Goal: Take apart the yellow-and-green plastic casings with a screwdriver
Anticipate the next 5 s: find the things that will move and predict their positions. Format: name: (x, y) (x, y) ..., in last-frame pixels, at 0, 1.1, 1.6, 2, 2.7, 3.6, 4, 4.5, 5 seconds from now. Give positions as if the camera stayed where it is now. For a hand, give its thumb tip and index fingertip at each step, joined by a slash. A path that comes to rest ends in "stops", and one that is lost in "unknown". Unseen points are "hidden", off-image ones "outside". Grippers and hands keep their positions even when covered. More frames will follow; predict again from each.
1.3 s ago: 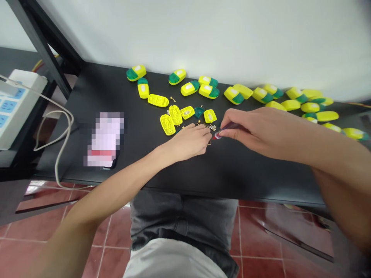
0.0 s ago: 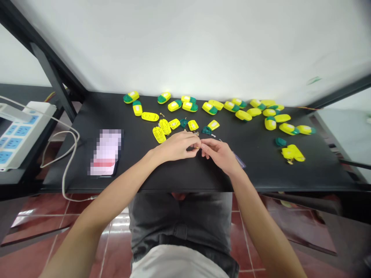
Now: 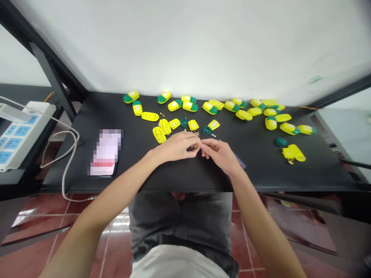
open yellow casing half: (165, 127) (165, 127) (165, 127) (165, 127) (164, 123) (184, 123) (189, 124) (191, 129) (191, 129)
small brass contact strip: hidden (208, 151) (206, 148) (203, 114) (205, 115) (200, 118) (198, 120) hidden hidden
left hand: (195, 148)/(196, 151) (209, 153)/(206, 153) (208, 150)/(204, 148) (167, 114)/(169, 113) (170, 128)/(169, 114) (191, 126)/(189, 114) (193, 134)/(193, 113) (197, 138)/(196, 117) (196, 135)/(194, 117)
right hand: (199, 144)/(197, 145) (207, 149)/(207, 145) (207, 145)/(206, 143) (201, 115)/(202, 112) (204, 118)/(201, 113) (200, 120)/(199, 118) (198, 121)/(197, 119) (189, 126)/(188, 126) (188, 126)/(187, 127)

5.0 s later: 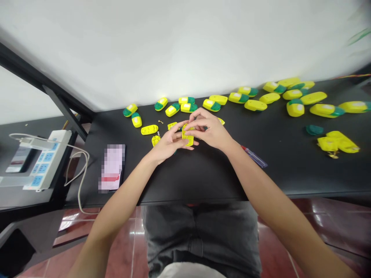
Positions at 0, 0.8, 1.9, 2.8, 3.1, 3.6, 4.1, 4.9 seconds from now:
right hand: (184, 133)/(184, 134) (185, 134)/(184, 134) (184, 134)/(187, 132) (182, 134)/(190, 128) (181, 134)/(190, 128) (183, 132)/(192, 128) (184, 134)/(192, 129) (185, 134)/(188, 126)

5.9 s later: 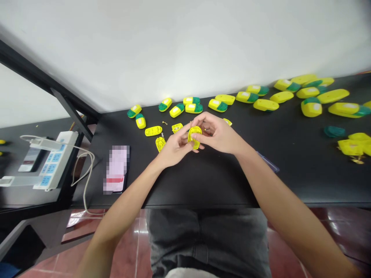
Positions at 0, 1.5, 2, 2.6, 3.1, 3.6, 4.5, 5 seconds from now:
left hand: (199, 143)/(202, 120) (199, 143)/(199, 117) (198, 140)/(197, 120) (198, 142)/(199, 124) (192, 137)/(197, 125) (192, 137)/(197, 123) (197, 138)/(193, 119) (196, 136)/(194, 124)

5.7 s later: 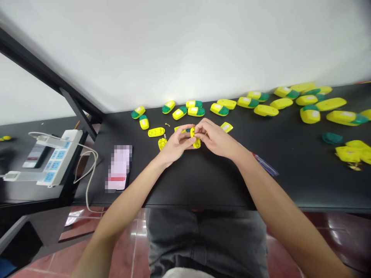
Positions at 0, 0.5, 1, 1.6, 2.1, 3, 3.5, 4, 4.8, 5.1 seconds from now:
red and blue handled screwdriver: (261, 161) (261, 161) (261, 161) (261, 161) (261, 161) (238, 163) stops
open yellow casing half: (195, 138) (186, 135) (187, 143) (187, 146) stops
small brass contact strip: hidden hidden hidden (202, 128) (195, 137) (211, 152) (211, 152) (210, 152) (210, 154) (210, 157)
left hand: (198, 138)/(195, 128) (189, 135)/(190, 126) (188, 139)/(191, 136) (196, 135)/(195, 133) (196, 138)/(195, 138) (211, 155)/(211, 154) (209, 155)/(211, 155) (209, 155)/(211, 154) (210, 157)/(210, 157) (210, 154)/(210, 154)
right hand: (197, 135)/(199, 136) (203, 131)/(206, 133) (199, 140)/(197, 141) (196, 132)/(194, 133) (237, 149)/(242, 143) (236, 165)/(227, 163) (234, 164)/(226, 164) (232, 165)/(226, 162) stops

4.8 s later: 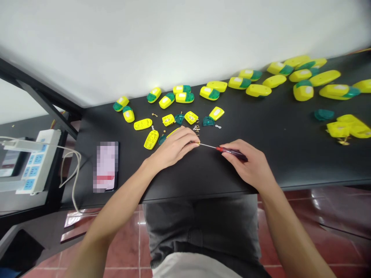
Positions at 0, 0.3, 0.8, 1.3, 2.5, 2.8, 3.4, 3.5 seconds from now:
red and blue handled screwdriver: (227, 151) (228, 150) (242, 133) (246, 134) hidden hidden hidden hidden
left hand: (199, 147)/(200, 146) (199, 144)/(200, 143) (190, 132)/(184, 131) (184, 128)/(185, 126) (182, 126)/(183, 124) (181, 125)/(182, 125) (185, 126)/(184, 126) (185, 126)/(183, 126)
right hand: (222, 153)/(218, 151) (221, 154)/(218, 148) (239, 136)/(239, 134) (194, 148)/(193, 146) (204, 128)/(198, 133) (194, 119)/(195, 121) (196, 121)/(196, 118) (197, 123)/(198, 121)

